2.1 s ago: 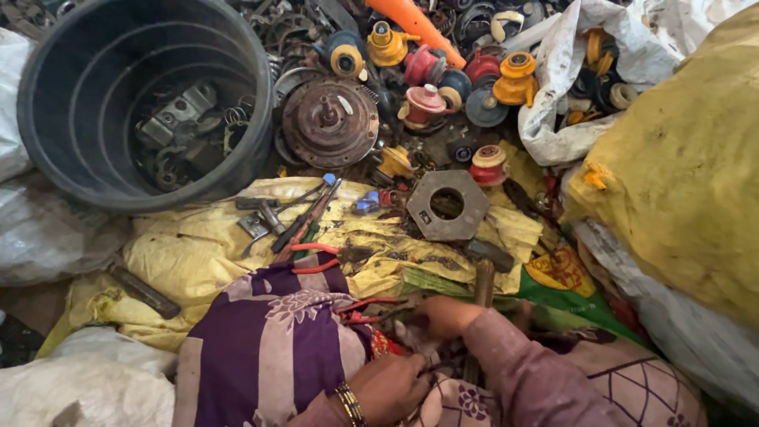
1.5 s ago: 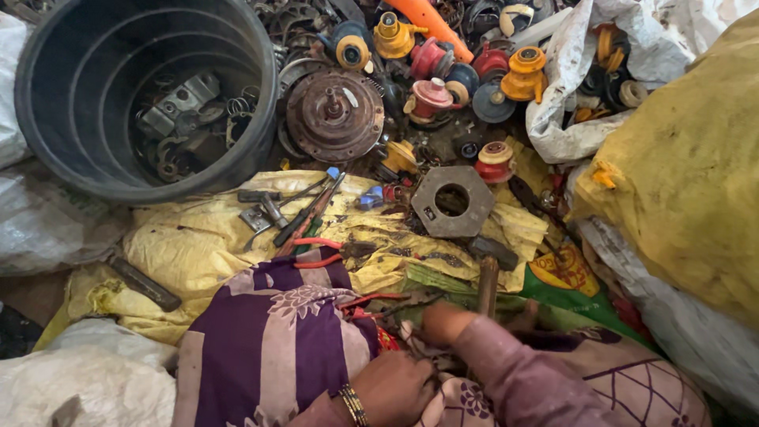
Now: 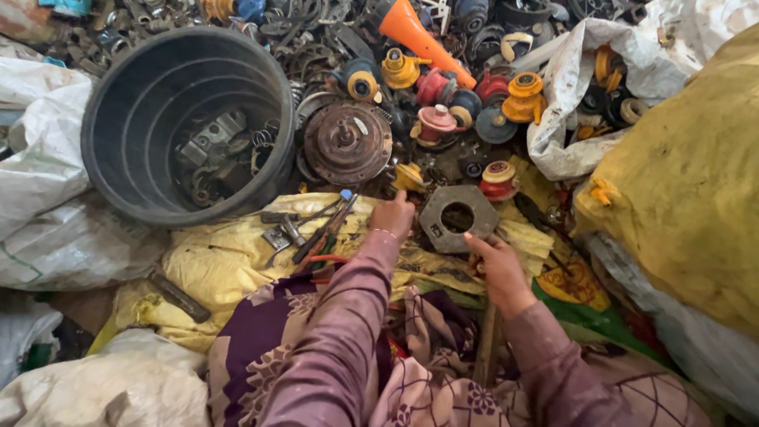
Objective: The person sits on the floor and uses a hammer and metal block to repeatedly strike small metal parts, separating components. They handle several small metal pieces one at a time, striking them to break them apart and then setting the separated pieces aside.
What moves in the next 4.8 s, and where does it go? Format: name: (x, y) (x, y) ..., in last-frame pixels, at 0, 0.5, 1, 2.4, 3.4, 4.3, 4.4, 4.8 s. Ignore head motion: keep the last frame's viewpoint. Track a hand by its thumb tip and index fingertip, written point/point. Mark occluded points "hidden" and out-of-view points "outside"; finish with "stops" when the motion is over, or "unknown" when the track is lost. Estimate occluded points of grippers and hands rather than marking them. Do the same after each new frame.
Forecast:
left hand: (410, 200)/(408, 199) (417, 203)/(420, 202) (421, 190)/(423, 184) (160, 418)/(148, 404) (389, 296)/(385, 302) (384, 301)/(380, 306) stops
right hand: (470, 235)/(469, 240) (461, 240)/(459, 246) (464, 244)/(461, 249) (477, 241)/(471, 243) (499, 230)/(449, 243) (493, 231)/(445, 246) (490, 231)/(442, 246) (491, 237)/(445, 251)

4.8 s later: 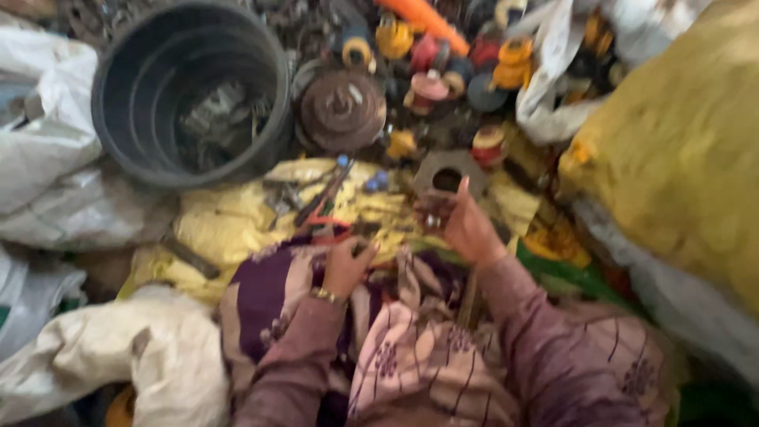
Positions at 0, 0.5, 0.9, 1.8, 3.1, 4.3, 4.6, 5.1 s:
left hand: (375, 245)/(371, 253) (375, 246)/(372, 254) (371, 247)/(371, 247) (371, 248)/(383, 229) (184, 202)/(248, 186) (443, 291)/(456, 272) (616, 51)/outside (436, 88)/(426, 62)
right hand: (467, 181)/(426, 196) (464, 181)/(424, 198) (452, 194)/(427, 193) (426, 212)/(411, 188) (443, 184)/(425, 174) (464, 247)/(472, 236) (467, 244)/(473, 230) (454, 224)/(456, 211)

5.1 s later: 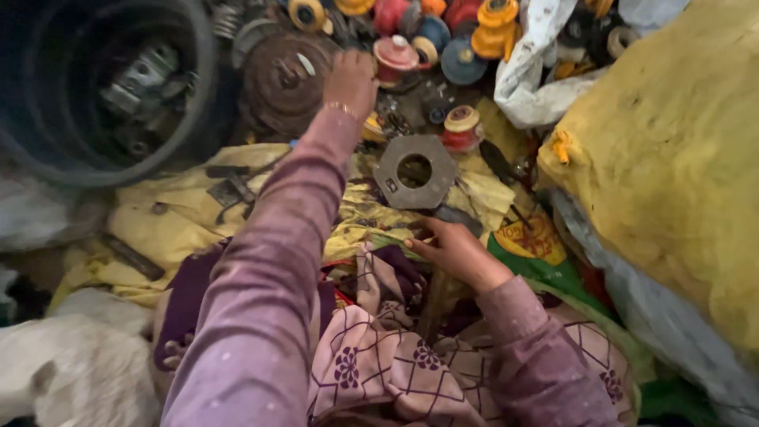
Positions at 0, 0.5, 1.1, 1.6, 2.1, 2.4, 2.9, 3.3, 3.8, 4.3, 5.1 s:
red gas regulator with pink cap: (394, 62) (396, 63) (428, 270) (397, 283) (389, 275) (429, 255) (457, 265) (483, 280) (458, 251) (399, 232) (365, 209)
left hand: (390, 78)/(377, 45) (427, 59)/(395, 31) (370, 325)/(357, 264) (382, 365)/(364, 303) (380, 350)/(360, 295) (363, 337)/(372, 305) (366, 365)/(349, 349) (398, 370)/(378, 347) (379, 309)/(366, 277) (383, 273)/(370, 228) (358, 234)/(333, 199)
right hand: (408, 244)/(415, 224) (410, 221)/(414, 206) (448, 285)/(410, 265) (417, 282)/(385, 273) (393, 291)/(390, 261) (443, 277)/(425, 241) (483, 288)/(454, 275) (522, 311)/(492, 293) (480, 272)/(453, 248) (420, 231)/(420, 225) (392, 279)/(424, 280)

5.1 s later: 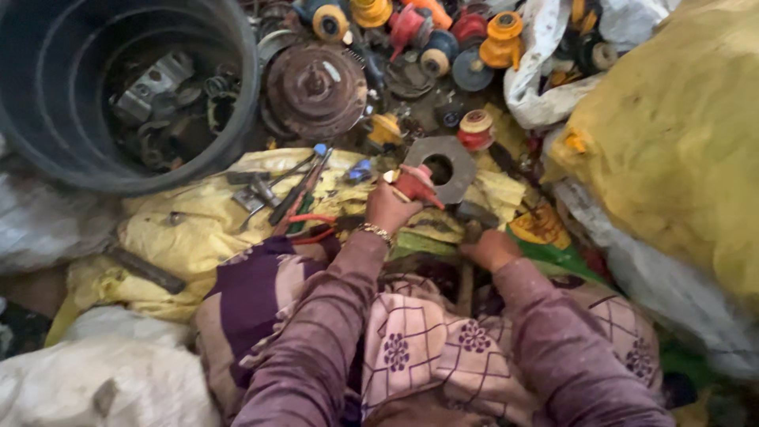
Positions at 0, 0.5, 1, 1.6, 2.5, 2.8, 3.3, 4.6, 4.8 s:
wooden-handled hammer: (470, 251) (462, 246) (476, 241) (452, 199) (521, 175) (436, 203) (453, 192) (448, 198) (472, 187)
left hand: (425, 202)/(396, 172) (416, 204)/(404, 186) (417, 208)/(411, 197) (422, 200)/(409, 196) (424, 199)/(416, 181) (428, 198)/(415, 187) (424, 198)/(409, 184) stops
right hand: (454, 246)/(480, 247) (436, 251)/(463, 244) (456, 217)/(454, 223) (450, 227)/(467, 216) (490, 207)/(494, 211) (443, 226)/(462, 226) (465, 212)/(479, 213) (450, 219)/(470, 219) (469, 213)/(485, 213)

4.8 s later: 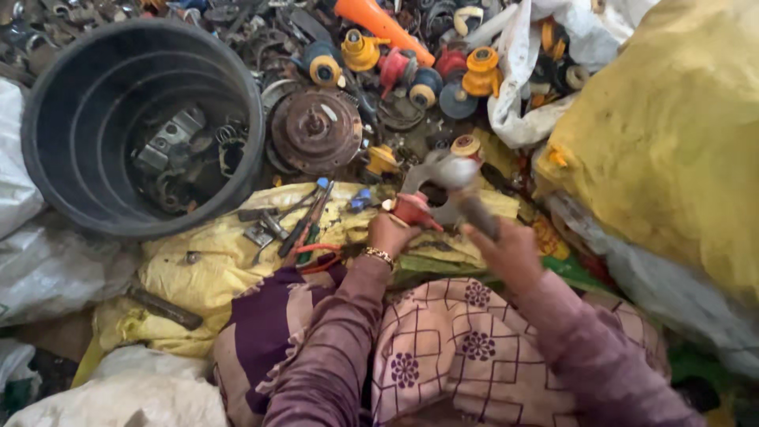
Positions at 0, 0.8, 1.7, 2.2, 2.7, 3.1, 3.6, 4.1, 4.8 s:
wooden-handled hammer: (472, 204) (562, 190) (446, 216) (513, 210) (546, 218) (559, 212) (554, 209) (551, 205) (523, 230)
red gas regulator with pink cap: (412, 211) (411, 211) (411, 213) (410, 240) (435, 242) (451, 239) (447, 223) (438, 218) (417, 215)
left hand: (426, 227)/(410, 211) (423, 228)/(413, 221) (419, 215)/(412, 211) (407, 231)/(398, 225) (449, 268)/(435, 219) (468, 256)/(444, 217) (462, 242)/(431, 189) (433, 230)/(419, 202) (419, 228)/(409, 219)
right hand: (470, 228)/(486, 227) (508, 225)/(513, 230) (456, 237)/(476, 237) (501, 223)/(496, 239) (540, 190)/(526, 201) (555, 185)/(541, 196) (555, 184)/(539, 194) (546, 180)/(523, 193) (503, 209)/(497, 212)

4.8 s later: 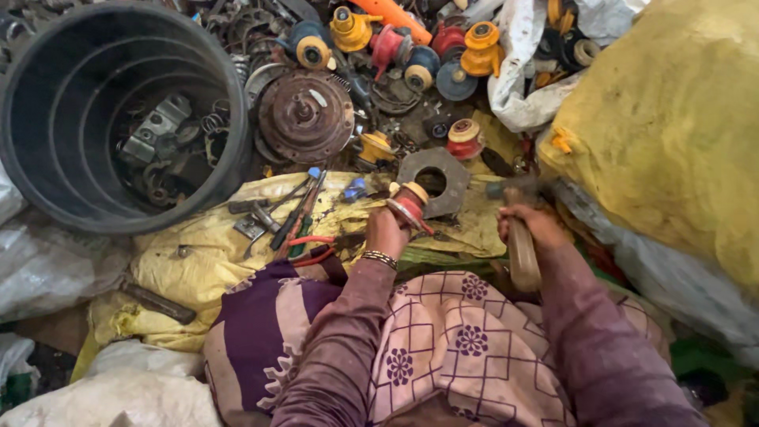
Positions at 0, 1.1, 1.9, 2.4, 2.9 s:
wooden-handled hammer: (517, 222) (442, 209) (470, 195) (446, 210) (432, 212)
left hand: (410, 219)/(400, 209) (411, 217)/(399, 219) (404, 217)/(392, 221) stops
right hand: (497, 200)/(491, 202) (442, 226)/(458, 220) (468, 220)/(474, 219) (444, 230)/(462, 227) (436, 236)/(460, 236)

